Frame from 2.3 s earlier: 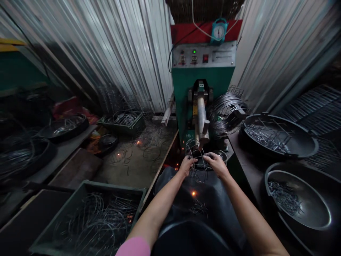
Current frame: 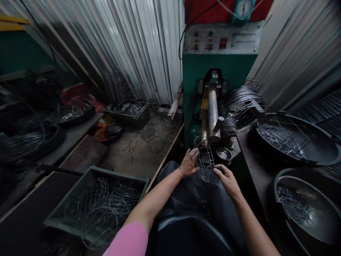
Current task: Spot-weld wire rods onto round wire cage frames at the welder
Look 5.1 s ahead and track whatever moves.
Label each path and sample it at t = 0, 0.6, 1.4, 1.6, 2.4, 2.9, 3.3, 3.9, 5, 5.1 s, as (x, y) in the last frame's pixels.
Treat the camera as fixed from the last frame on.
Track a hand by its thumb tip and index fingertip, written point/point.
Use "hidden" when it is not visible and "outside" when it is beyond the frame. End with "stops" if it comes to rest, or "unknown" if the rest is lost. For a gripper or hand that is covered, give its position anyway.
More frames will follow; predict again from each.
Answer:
left hand: (200, 169)/(200, 153) (198, 166)/(201, 157) (201, 165)/(201, 153) (201, 166)/(200, 153) (204, 165)/(199, 151) (203, 163)/(198, 151) (203, 160)/(198, 149) (204, 158)/(198, 151) (200, 153)/(199, 152) (201, 153)/(200, 153)
right hand: (214, 169)/(213, 170) (212, 164)/(212, 166) (212, 157)/(211, 158) (213, 163)/(212, 165) (214, 170)/(212, 169) (214, 164)/(212, 164) (214, 162)/(213, 162) (214, 165)/(214, 165) (214, 162)/(215, 163) (213, 159)/(213, 161)

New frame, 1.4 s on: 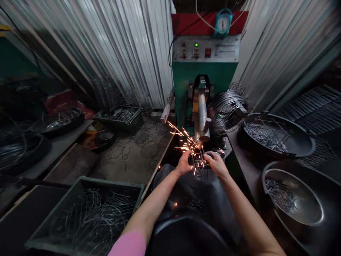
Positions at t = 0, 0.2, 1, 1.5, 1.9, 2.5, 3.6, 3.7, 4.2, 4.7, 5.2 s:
left hand: (195, 165)/(194, 153) (195, 165)/(194, 153) (197, 165)/(193, 151) (197, 162)/(191, 151) (196, 159)/(191, 150) (197, 157)/(191, 151) (194, 153)/(193, 153) (194, 153)/(193, 153) (192, 155)/(192, 159) (190, 151)/(192, 157) (195, 167)/(195, 159)
right hand: (204, 155)/(204, 157) (205, 161)/(205, 163) (207, 168)/(205, 167) (207, 162)/(205, 162) (206, 160)/(205, 160) (207, 163)/(206, 163) (206, 160)/(207, 161) (205, 158)/(206, 159) (207, 166)/(206, 167) (205, 158)/(204, 157) (208, 171)/(208, 173)

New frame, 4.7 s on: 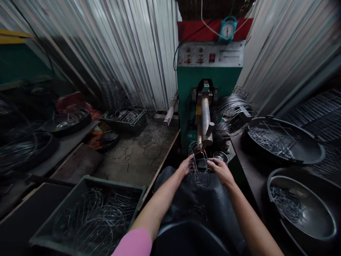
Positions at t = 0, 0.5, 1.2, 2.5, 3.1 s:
left hand: (191, 155)/(193, 160) (196, 171)/(196, 162) (197, 169)/(196, 161) (198, 166)/(195, 154) (200, 164)/(195, 156)
right hand: (207, 162)/(206, 161) (209, 176)/(209, 177) (208, 171)/(208, 172) (208, 165)/(207, 164) (206, 160)/(205, 161)

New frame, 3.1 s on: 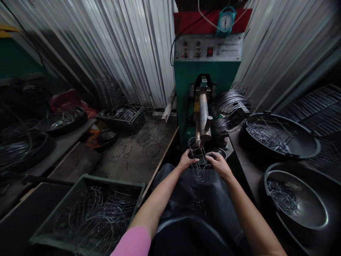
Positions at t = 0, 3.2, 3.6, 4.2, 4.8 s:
round wire cage: (199, 159) outside outside hidden hidden
round wire rack with crossbars: hidden (93, 228) (94, 226) (114, 181) (195, 182)
left hand: (199, 160)/(194, 152) (85, 246)/(79, 252) (113, 231)/(111, 226) (84, 201)/(89, 187) (163, 163)/(171, 165)

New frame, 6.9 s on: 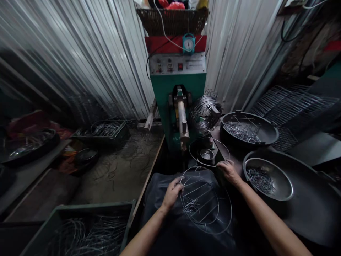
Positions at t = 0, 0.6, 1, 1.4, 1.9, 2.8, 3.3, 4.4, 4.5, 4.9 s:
round wire rack with crossbars: (205, 200) (204, 199) (204, 198) (204, 199) (206, 202) (197, 198) (193, 201) (195, 187) (194, 186) (179, 185)
plain wire ring: (209, 151) (208, 168) (219, 159) (214, 180) (227, 185) (246, 141) (200, 198) (197, 183) (196, 182) (179, 179)
left hand: (182, 185)/(185, 178) (182, 185)/(183, 179) (182, 185)/(183, 178) (182, 186)/(184, 179) (182, 188)/(184, 180) (164, 180)/(175, 182) (163, 179)/(176, 183) (176, 174)/(177, 176) (176, 173)/(177, 176) (170, 189)/(162, 169)
right hand: (219, 166)/(216, 167) (222, 171)/(218, 169) (230, 171)/(225, 168) (224, 189)/(222, 190) (236, 218)/(231, 216) (269, 150)/(262, 144) (201, 170)/(202, 170) (203, 198)/(197, 193) (201, 193)/(197, 190) (195, 183)/(195, 183)

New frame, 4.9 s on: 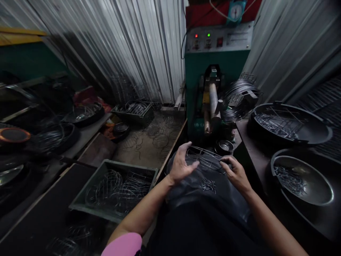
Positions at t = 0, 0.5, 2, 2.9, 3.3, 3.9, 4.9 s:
round wire rack with crossbars: (205, 159) (207, 155) (210, 134) (210, 139) (210, 138) (210, 139) (209, 142)
plain wire ring: (206, 154) (207, 148) (210, 131) (210, 136) (210, 136) (210, 135) (210, 138)
left hand: (198, 160)/(192, 143) (201, 154)/(201, 140) (203, 134)/(201, 134) (206, 139)/(205, 138) (205, 137)/(204, 137) (205, 138)/(203, 137) (198, 142)/(195, 138)
right hand: (221, 161)/(220, 162) (218, 149)/(218, 150) (214, 132)/(214, 134) (216, 138)/(217, 140) (216, 135)/(216, 137) (216, 134)/(216, 137) (228, 145)/(226, 144)

